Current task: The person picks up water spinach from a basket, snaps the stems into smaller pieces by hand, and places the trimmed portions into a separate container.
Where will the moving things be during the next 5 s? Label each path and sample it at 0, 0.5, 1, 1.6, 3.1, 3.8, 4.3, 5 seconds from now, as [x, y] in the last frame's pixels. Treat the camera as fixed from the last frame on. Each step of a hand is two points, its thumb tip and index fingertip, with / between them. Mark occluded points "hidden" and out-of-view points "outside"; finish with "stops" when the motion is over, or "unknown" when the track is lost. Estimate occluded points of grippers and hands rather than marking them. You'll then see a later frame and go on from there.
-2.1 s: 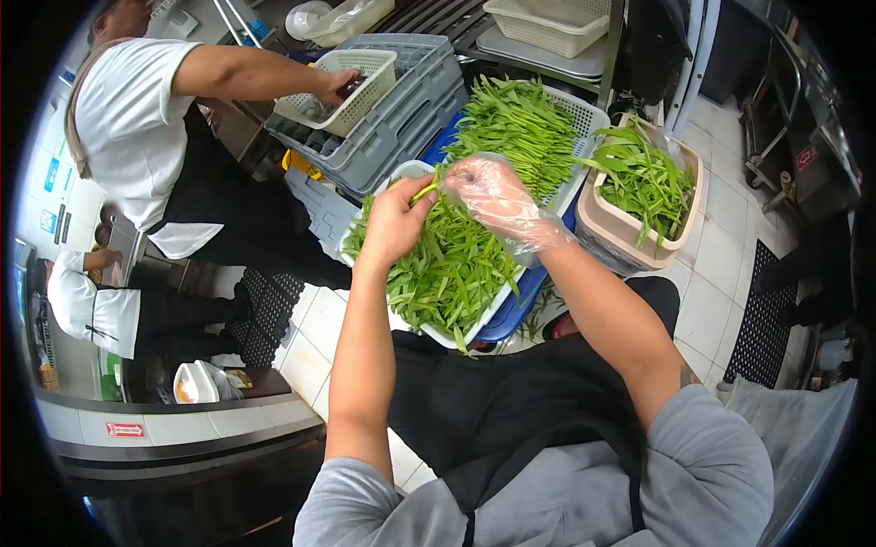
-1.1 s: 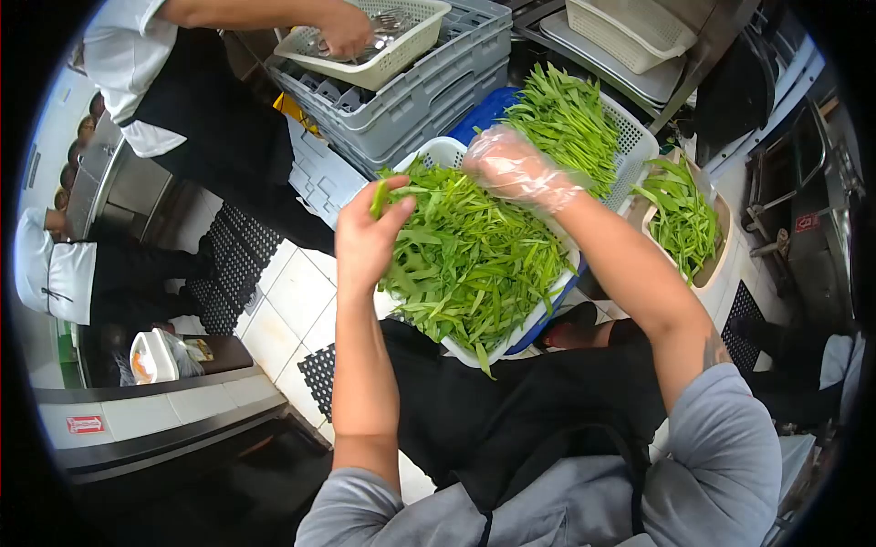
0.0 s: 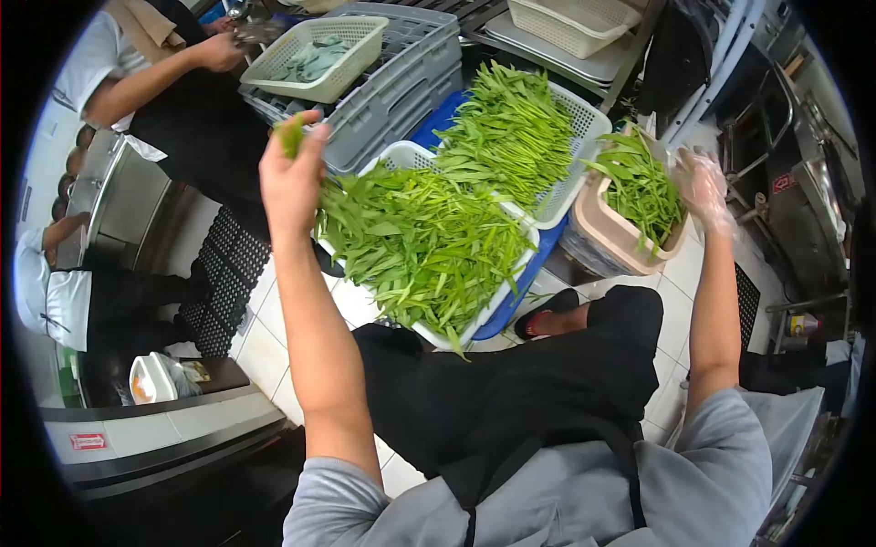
bunch of water spinach: [296, 144] [401, 196] [416, 176] [321, 227] [348, 335] [454, 246] [435, 255] [418, 232]
left hand: [318, 124]/[320, 118] [419, 194]/[416, 189] [436, 185]/[437, 179] [297, 193]/[311, 188] [330, 305]/[336, 289] [479, 243]/[465, 223] [440, 249]/[434, 233] [430, 231]/[427, 214]
right hand: [677, 167]/[681, 153] [664, 268]/[666, 251] [515, 181]/[512, 167] [419, 173]/[420, 174] [458, 195]/[435, 179] [483, 195]/[475, 216] [485, 236]/[487, 236] [507, 200]/[498, 198]

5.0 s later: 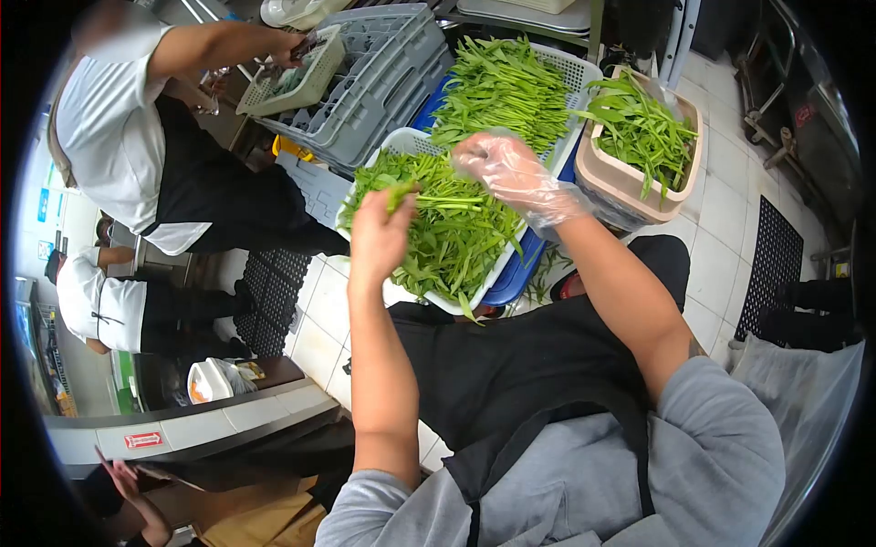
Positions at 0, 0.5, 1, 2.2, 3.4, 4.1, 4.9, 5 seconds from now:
bunch of water spinach: [400, 205] [365, 223] [418, 178] [374, 228] [445, 223] [385, 310] [379, 315] [382, 304]
left hand: [408, 202]/[406, 188] [369, 201]/[364, 191] [437, 178]/[433, 170] [373, 210]/[379, 206] [446, 229]/[447, 220] [375, 269]/[372, 271] [375, 281]/[374, 281] [379, 271]/[377, 270]
right hand: [465, 160]/[463, 161] [458, 168]/[457, 167] [478, 169]/[476, 166] [466, 231]/[469, 214] [493, 219]/[495, 216] [544, 141]/[535, 129] [429, 168]/[416, 164] [430, 167]/[413, 158]

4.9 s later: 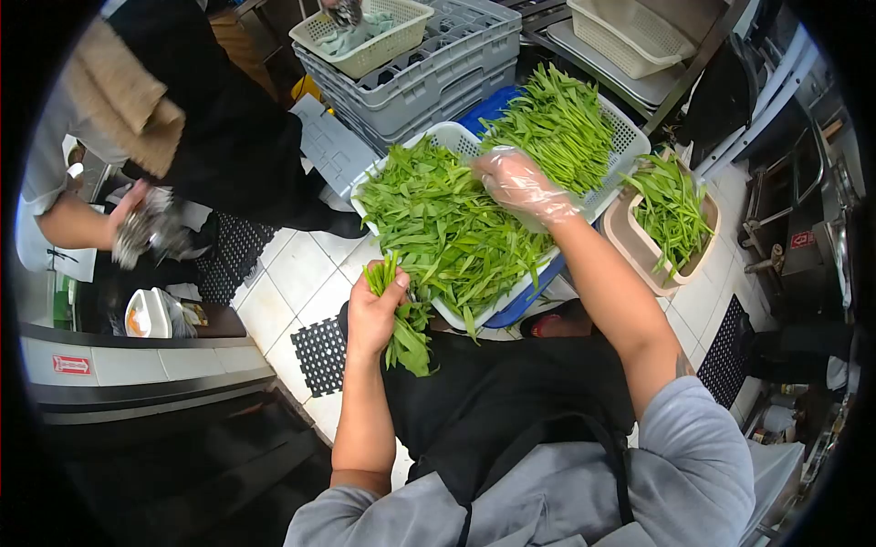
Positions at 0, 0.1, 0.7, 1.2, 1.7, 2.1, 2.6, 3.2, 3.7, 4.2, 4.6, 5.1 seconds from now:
bunch of water spinach: [397, 312] [405, 302] [420, 314] [410, 312] [443, 281] [491, 226] [478, 304] [414, 311] [436, 264] [489, 264] [396, 261] [380, 287]
left hand: [405, 275]/[401, 274] [413, 266]/[408, 264] [431, 278]/[424, 275] [417, 275]/[413, 273] [459, 251]/[446, 228] [515, 222]/[509, 209] [497, 274]/[483, 266] [417, 275]/[398, 252] [439, 234]/[436, 215] [475, 216]/[475, 206] [360, 235]/[363, 227] [363, 253]/[367, 244]
right hand: [489, 178]/[475, 167] [498, 178]/[483, 162] [480, 165]/[468, 157] [486, 143]/[475, 138] [558, 165]/[546, 150] [552, 219]/[550, 212] [611, 239]/[614, 238] [548, 194]/[542, 180] [502, 171]/[496, 163] [519, 203]/[504, 200] [505, 211]/[503, 199] [466, 154]/[466, 150]

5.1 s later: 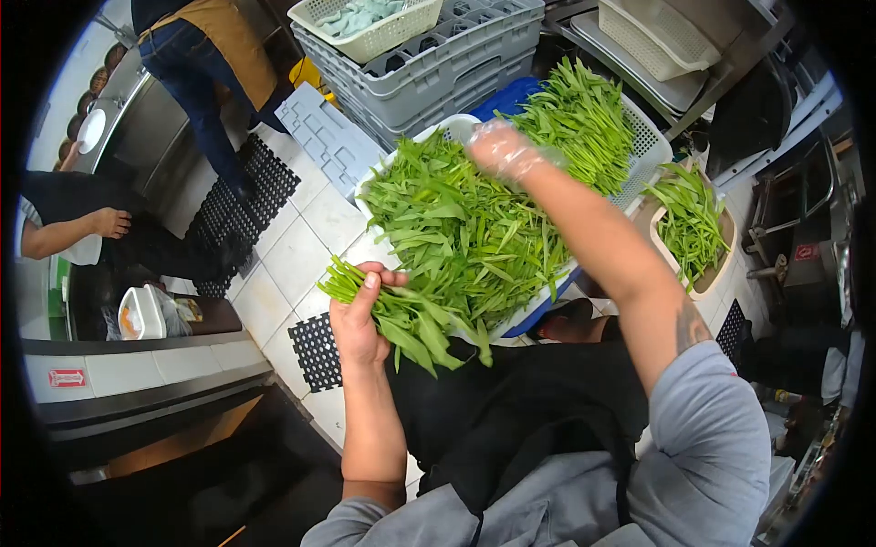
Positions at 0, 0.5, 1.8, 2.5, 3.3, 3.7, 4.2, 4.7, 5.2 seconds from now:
bunch of water spinach: [394, 312] [454, 228] [508, 262] [442, 352] [437, 337] [451, 324] [433, 277] [453, 277] [496, 253]
left hand: [374, 274]/[379, 262] [486, 190]/[482, 181] [525, 231]/[513, 220] [444, 315]/[430, 310] [439, 301]/[432, 295] [462, 293]/[457, 283] [457, 271]/[457, 243] [476, 266]/[470, 247] [526, 249]/[519, 225]
right hand: [485, 153]/[484, 148] [576, 182]/[563, 172] [694, 228]/[686, 217] [519, 198]/[502, 187] [539, 223]/[530, 197] [524, 247]/[518, 232] [567, 232]/[567, 203] [553, 240]/[548, 230] [548, 242]/[542, 225]

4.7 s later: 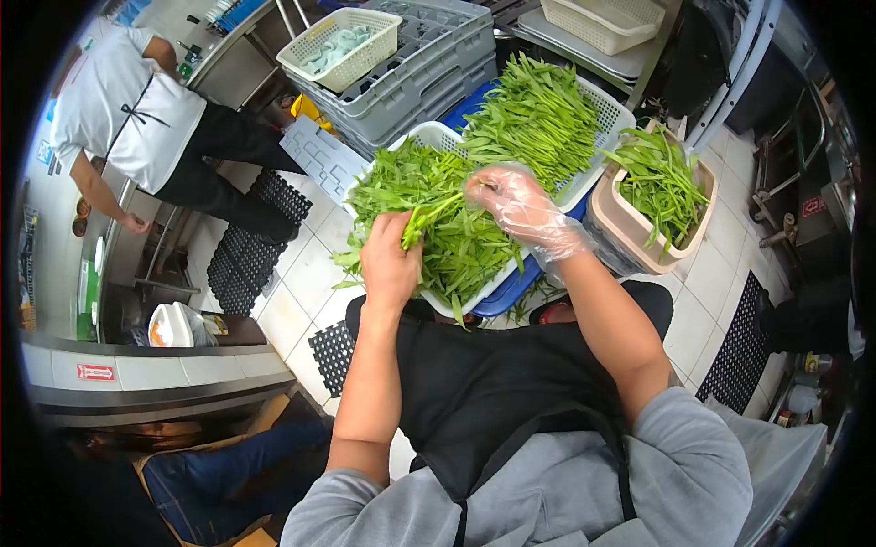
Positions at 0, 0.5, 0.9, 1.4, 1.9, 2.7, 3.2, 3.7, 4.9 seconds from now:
bunch of water spinach: [397, 239] [436, 219] [423, 221] [401, 226] [367, 239] [332, 248] [321, 292] [316, 264] [370, 308]
left hand: [418, 231]/[410, 215] [461, 213]/[456, 195] [434, 195]/[435, 187] [372, 206]/[372, 188] [318, 227]/[309, 209] [278, 244]/[273, 231] [287, 277]/[287, 265] [296, 250]/[299, 239] [365, 277]/[365, 261]
right hand: [473, 197]/[476, 193] [477, 202]/[474, 191] [486, 199]/[482, 183] [464, 225]/[455, 207] [459, 200]/[455, 191] [457, 207]/[461, 199] [442, 156]/[432, 154] [450, 154]/[450, 150] [475, 217]/[486, 216]

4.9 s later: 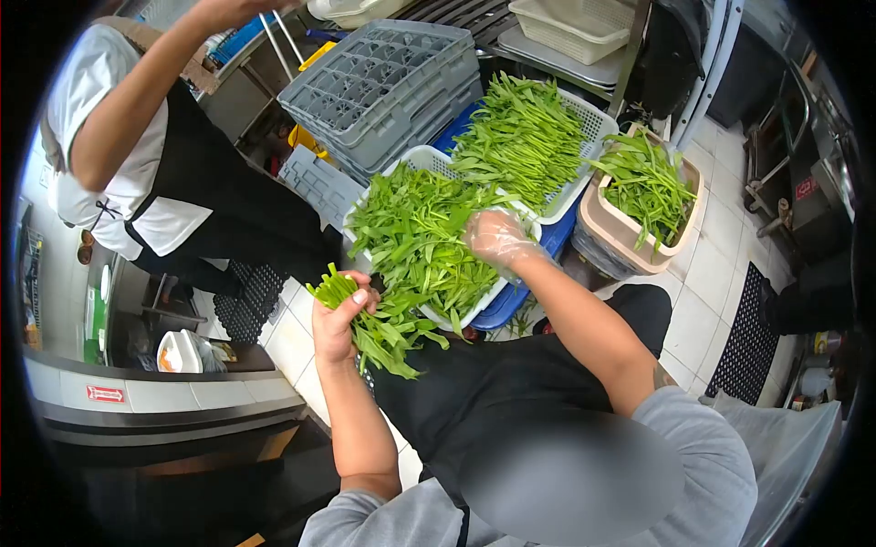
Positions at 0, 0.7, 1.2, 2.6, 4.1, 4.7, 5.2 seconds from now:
bunch of water spinach: [370, 321] [377, 232] [305, 249] [362, 314] [424, 223] [328, 275] [352, 310]
left hand: [363, 293]/[363, 279] [411, 226]/[408, 202] [331, 230]/[323, 214] [371, 296]/[359, 294] [453, 226]/[447, 211] [322, 250]/[313, 229] [349, 287]/[346, 288]
right hand: [466, 234]/[477, 232] [485, 204]/[465, 174] [473, 203]/[472, 204] [476, 241]/[486, 235] [490, 220]/[489, 214] [659, 148]/[662, 137] [456, 250]/[464, 244]

